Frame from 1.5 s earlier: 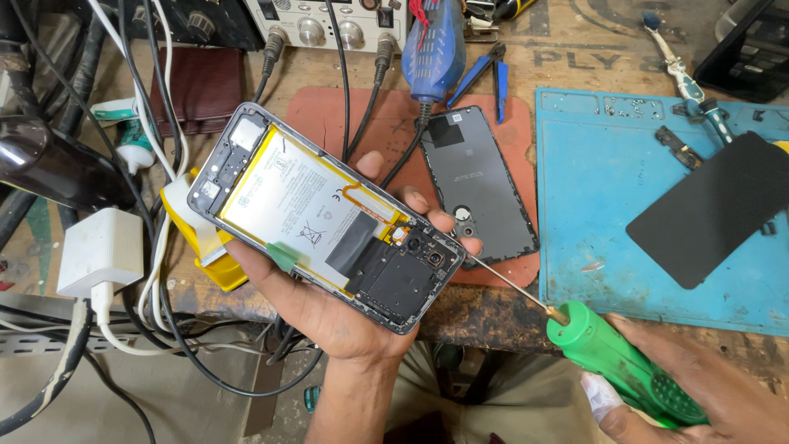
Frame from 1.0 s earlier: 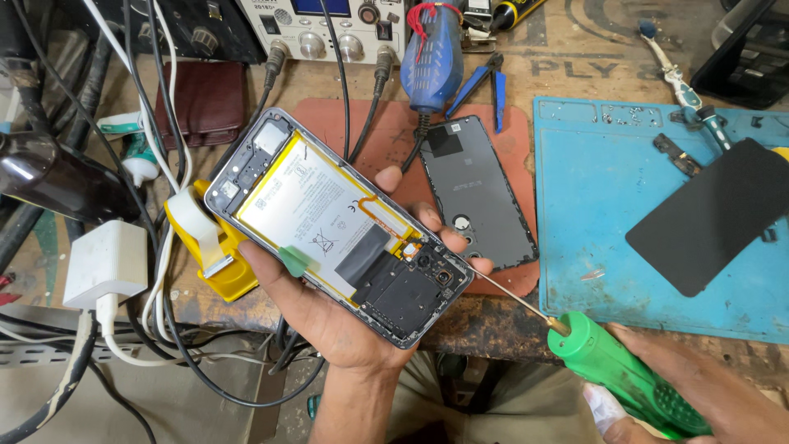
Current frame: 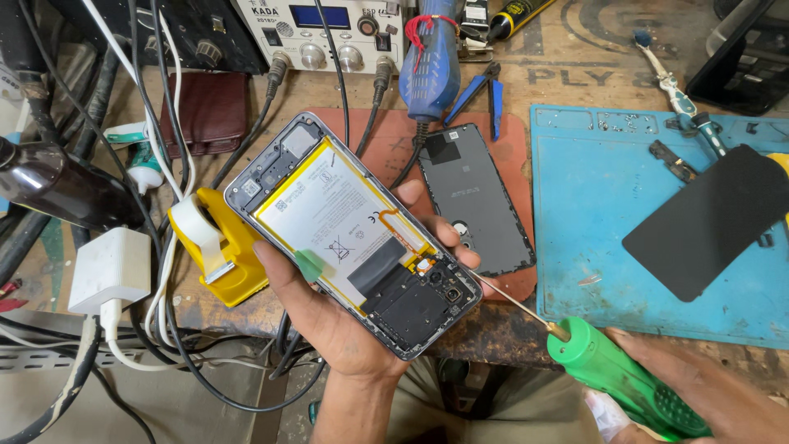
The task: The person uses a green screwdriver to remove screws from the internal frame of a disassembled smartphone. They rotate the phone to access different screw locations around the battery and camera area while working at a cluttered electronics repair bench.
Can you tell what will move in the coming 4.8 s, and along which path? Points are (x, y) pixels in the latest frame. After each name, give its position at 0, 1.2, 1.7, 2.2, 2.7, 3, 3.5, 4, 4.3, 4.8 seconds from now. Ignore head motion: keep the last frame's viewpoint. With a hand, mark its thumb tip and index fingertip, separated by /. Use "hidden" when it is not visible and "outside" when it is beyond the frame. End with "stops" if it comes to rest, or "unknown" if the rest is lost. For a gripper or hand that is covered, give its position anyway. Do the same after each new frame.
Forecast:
opened smartphone with exposed battery: (353, 234) (361, 232) (358, 231) (354, 232) (359, 233) (360, 233) (362, 232) (366, 234) stops
left hand: (251, 248)/(409, 193) (256, 250)/(431, 202) (255, 259)/(428, 201) (254, 259)/(422, 198) (256, 257)/(427, 199) (255, 256)/(431, 200) (259, 257)/(433, 200) stops
right hand: (620, 414)/(605, 342) (614, 418)/(614, 334) stops

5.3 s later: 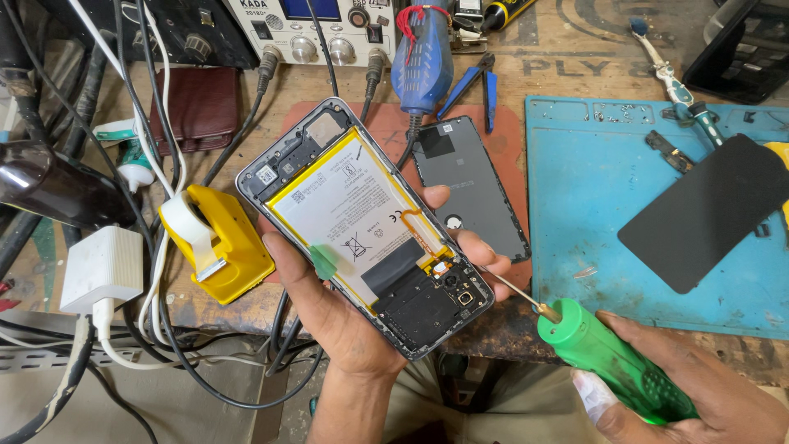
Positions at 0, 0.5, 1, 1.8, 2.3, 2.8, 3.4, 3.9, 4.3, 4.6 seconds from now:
opened smartphone with exposed battery: (365, 228) (367, 229) (370, 229) (370, 229) (372, 231) (373, 231) (377, 233) stops
left hand: (251, 243)/(436, 195) (257, 242)/(426, 181) (265, 238)/(446, 203) (264, 231)/(446, 190) (269, 239)/(451, 208) (269, 238)/(451, 217) (277, 228)/(455, 218) (279, 226)/(455, 223) (284, 223)/(456, 222) (287, 224)/(458, 222)

